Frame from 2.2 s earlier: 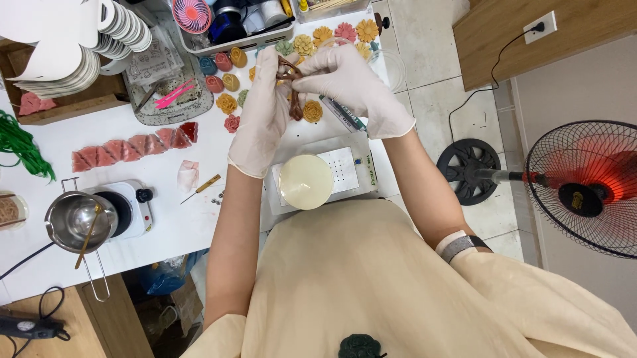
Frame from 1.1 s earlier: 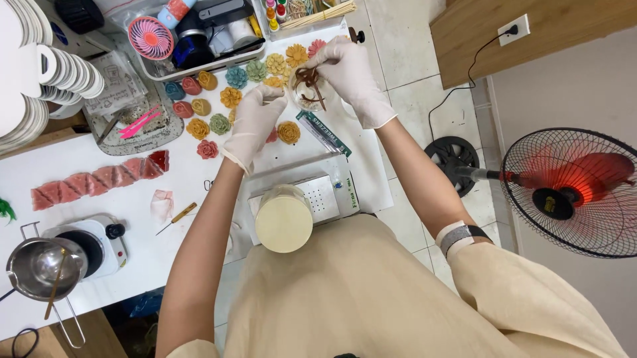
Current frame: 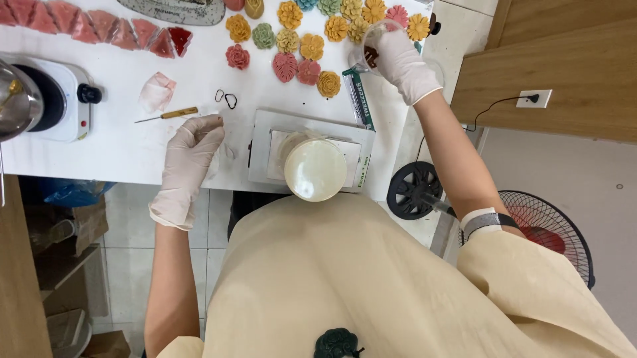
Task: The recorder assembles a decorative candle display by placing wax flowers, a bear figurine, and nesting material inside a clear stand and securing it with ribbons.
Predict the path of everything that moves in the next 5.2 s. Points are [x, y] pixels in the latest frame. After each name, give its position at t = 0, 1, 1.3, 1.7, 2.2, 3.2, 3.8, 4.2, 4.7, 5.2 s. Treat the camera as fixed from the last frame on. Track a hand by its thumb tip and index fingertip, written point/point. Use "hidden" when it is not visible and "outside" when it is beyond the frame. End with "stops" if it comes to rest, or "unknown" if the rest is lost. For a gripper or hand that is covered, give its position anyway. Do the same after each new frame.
clear display cylinder with cream lid: [313, 166] [313, 166] [306, 177] [305, 175] [310, 176] [317, 184] [318, 190] [324, 191] [331, 186] [328, 179]
round cream display base: hidden hidden hidden hidden hidden hidden [287, 158] [295, 152] [300, 150] [291, 145]
nest of shredded tan paper: hidden [285, 174] [287, 178] [289, 185] [291, 193] hidden [308, 192] [314, 186] [313, 186] [309, 176]
left hand: [220, 132]/[219, 120] [258, 209]/[223, 165] [325, 210]/[277, 147] [322, 189]/[296, 146] [322, 194]/[303, 149] [322, 183]/[300, 151] [312, 187]/[314, 172] [312, 188]/[323, 179] [316, 193]/[317, 176] [313, 194]/[294, 145]
right hand: [378, 54]/[367, 44] [399, 47]/[396, 32] [304, 221]/[312, 143] [301, 214]/[310, 146] [304, 216]/[317, 144] [317, 222]/[316, 159] [324, 249]/[356, 171] [320, 234]/[345, 177] [331, 230]/[354, 174] [332, 215]/[357, 158]

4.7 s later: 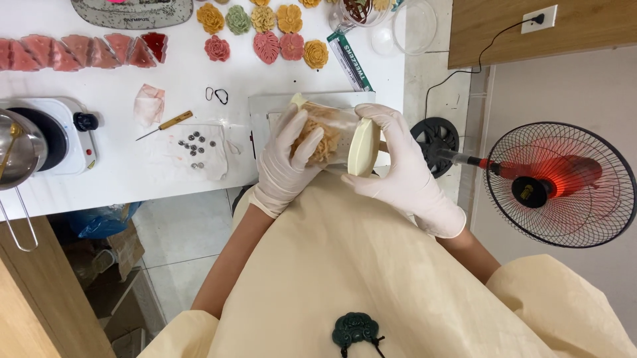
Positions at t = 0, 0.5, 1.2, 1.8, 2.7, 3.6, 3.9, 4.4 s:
clear display cylinder with cream lid: [336, 137] [332, 131] [310, 135] [268, 125] [259, 123] [266, 127] [268, 140] [261, 159]
round cream display base: [297, 104] [286, 103] hidden hidden hidden [302, 105] [302, 112] [318, 113]
white bear figurine: hidden hidden hidden hidden [293, 118] [294, 124] [294, 136] [295, 150]
nest of shredded tan paper: [318, 140] [312, 133] [300, 129] [291, 127] [277, 130] [289, 138] [291, 151] [288, 164]
left hand: [323, 153]/[320, 128] [321, 155]/[289, 103] [319, 143]/[286, 103] [299, 146]/[279, 118] [291, 145]/[269, 117] [301, 151]/[284, 124] [303, 162]/[290, 137] [304, 176]/[289, 148]
right hand: [346, 180]/[358, 113] [344, 165]/[357, 96] [353, 133]/[346, 92] [323, 136]/[313, 101] [304, 146]/[305, 103] [309, 150]/[306, 112] [310, 162]/[310, 124] [316, 177]/[308, 133]

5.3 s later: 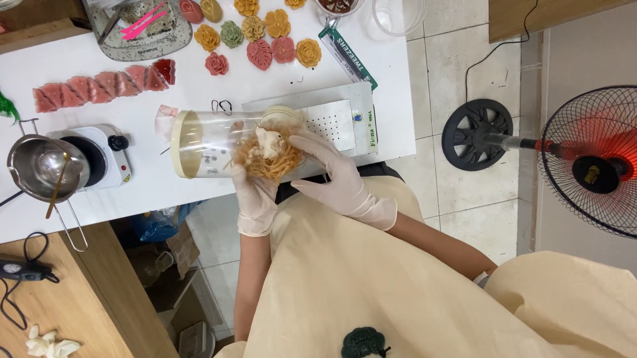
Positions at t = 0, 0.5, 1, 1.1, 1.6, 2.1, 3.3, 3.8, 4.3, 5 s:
clear display cylinder with cream lid: [221, 144] [206, 145] [167, 163] [150, 169] [119, 182] [121, 193] [128, 180] [114, 204] [116, 216] [114, 203]
round cream display base: [282, 121] [280, 129] [276, 146] stops
white bear figurine: [269, 144] [258, 152] [223, 169] [212, 174] [189, 182] [186, 192] [192, 185] [186, 200] [183, 208] [183, 195]
nest of shredded tan paper: [268, 159] [259, 170] [234, 187] [225, 193] [209, 198] [202, 208] [206, 203] [204, 215] [202, 226] [201, 214]
left hand: [240, 164]/[240, 127] [219, 174]/[238, 136] [173, 201]/[208, 145] [159, 210]/[195, 144] [140, 225]/[167, 154] [140, 236]/[171, 167] [145, 220]/[166, 157] [138, 246]/[167, 169] [135, 257]/[163, 181] [134, 246]/[162, 175]
right hand: [296, 186]/[293, 139] [310, 178]/[306, 138] [311, 142]/[309, 115] [310, 142]/[306, 115] [325, 122]/[319, 97] [270, 105]/[269, 97] [404, 6]/[407, 3] [312, 80]/[312, 78] [306, 75]/[305, 68] [403, 23]/outside

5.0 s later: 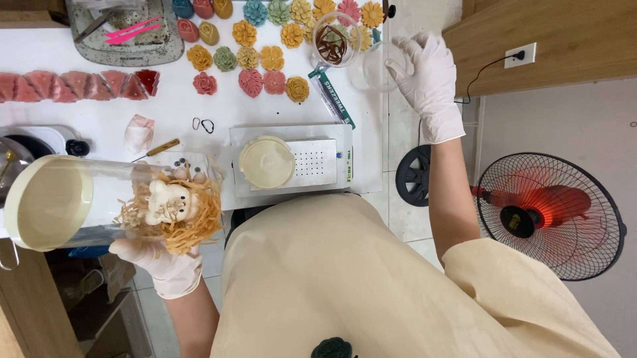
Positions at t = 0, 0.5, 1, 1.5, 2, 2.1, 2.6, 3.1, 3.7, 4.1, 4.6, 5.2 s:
brown ribbon: [331, 45] [331, 45] [331, 45] [331, 45] [251, 40] [265, 32] [356, 43] [361, 53] [351, 57] stops
clear display cylinder with cream lid: [95, 203] [61, 252] [55, 291] [69, 275] [63, 288] [61, 287] [59, 260] [78, 240] [80, 291] [66, 299] [77, 217] [76, 225]
white bear figurine: [171, 202] [143, 235] [136, 265] [139, 251] [133, 260] [132, 258] [135, 238] [156, 226] [158, 265] [145, 267] [152, 204] [151, 213]
nest of shredded tan paper: [187, 223] [165, 253] [160, 277] [162, 265] [155, 273] [154, 272] [155, 254] [175, 244] [177, 282] [166, 283] [171, 219] [172, 229]
clear plastic cup: [335, 41] [335, 41] [335, 41] [335, 41] [253, 38] [266, 29] [357, 42] [363, 49] [354, 56] stops
clear plastic cup: [383, 67] [376, 65] [275, 81] [221, 92] [219, 106] stops
left hand: [114, 251]/[148, 179] [90, 294]/[116, 206] [91, 327]/[108, 243] [92, 315]/[110, 231] [90, 319]/[106, 242] [89, 319]/[104, 241] [83, 293]/[106, 215] [107, 281]/[129, 203] [113, 331]/[129, 243] [101, 339]/[112, 251] [107, 256]/[130, 181] [105, 265]/[121, 194]
right hand: [387, 73]/[395, 47] [377, 92]/[390, 25] [299, 115]/[254, 46] [226, 127]/[200, 64] [250, 49]/[231, 7] [282, 32]/[261, 3] [348, 71]/[364, 66] [346, 74]/[393, 31] [302, 82]/[296, 75] [203, 83]/[194, 71] [272, 105]/[263, 96] [246, 152]/[252, 149]

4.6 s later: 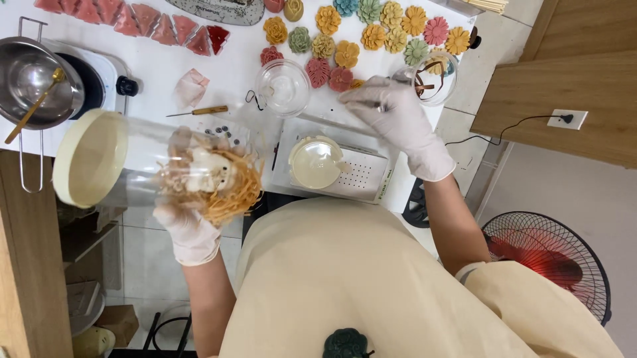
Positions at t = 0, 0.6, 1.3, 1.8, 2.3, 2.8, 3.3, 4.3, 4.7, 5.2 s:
clear display cylinder with cream lid: [137, 165] [130, 171] [120, 220] [117, 228] [156, 128] [237, 49] [250, 33] [220, 31] [186, 34] [158, 43]
white bear figurine: [211, 172] [204, 180] [191, 218] [189, 224] [216, 141] [275, 71] [291, 61] [278, 55] [247, 58] [228, 61]
nest of shredded tan paper: [225, 193] [220, 201] [208, 237] [205, 243] [228, 160] [275, 93] [277, 72] [262, 69] [226, 71] [206, 77]
small tuft of shredded tan paper: hidden hidden hidden hidden hidden hidden hidden [310, 78] [317, 77] [278, 97]
clear plastic cup: [283, 88] [283, 88] [283, 88] [282, 90] [280, 100] hidden hidden hidden [276, 104] [276, 104]
dried flower sprig: hidden hidden hidden hidden hidden hidden hidden hidden [246, 45] [230, 48]
left hand: [160, 214]/[192, 140] [153, 223]/[176, 150] [145, 270]/[165, 186] [146, 279]/[162, 188] [178, 167]/[195, 113] [261, 80]/[259, 45] [274, 69]/[266, 32] [238, 56]/[259, 36] [197, 58]/[232, 41] [174, 69]/[210, 43]
right hand: [349, 106]/[344, 95] [302, 143]/[306, 139] [315, 149]/[317, 141] [304, 123]/[302, 114] [297, 90]/[292, 74] [293, 77]/[283, 56] [285, 89]/[282, 40] [295, 86]/[303, 64] [312, 85]/[309, 68] [284, 101]/[276, 78]

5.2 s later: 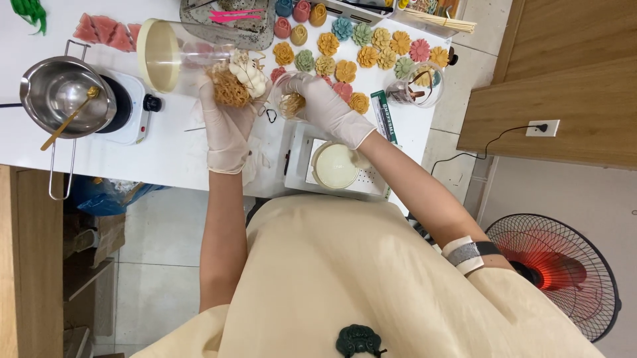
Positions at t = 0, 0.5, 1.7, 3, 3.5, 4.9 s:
clear display cylinder with cream lid: [189, 60] [194, 57] [247, 46] [274, 61] [263, 75] [263, 81]
white bear figurine: [248, 74] [252, 75] [300, 73] [319, 105] [299, 120] [294, 125]
nest of shredded tan paper: [229, 88] [233, 88] [278, 82] [293, 105] [277, 120] [272, 121]
dried flower sprig: [250, 63] [255, 64] [311, 63] [364, 71] [330, 73] [346, 68]
left hand: [203, 81]/[232, 59] [209, 79]/[237, 57] [257, 74]/[282, 56] [265, 92]/[312, 74] [252, 111]/[294, 92] [248, 109]/[288, 95]
right hand: [294, 110]/[287, 90] [309, 104]/[298, 84] [324, 74]/[327, 54] [388, 78]/[388, 65] [345, 81]/[343, 71] [360, 73]/[361, 61]

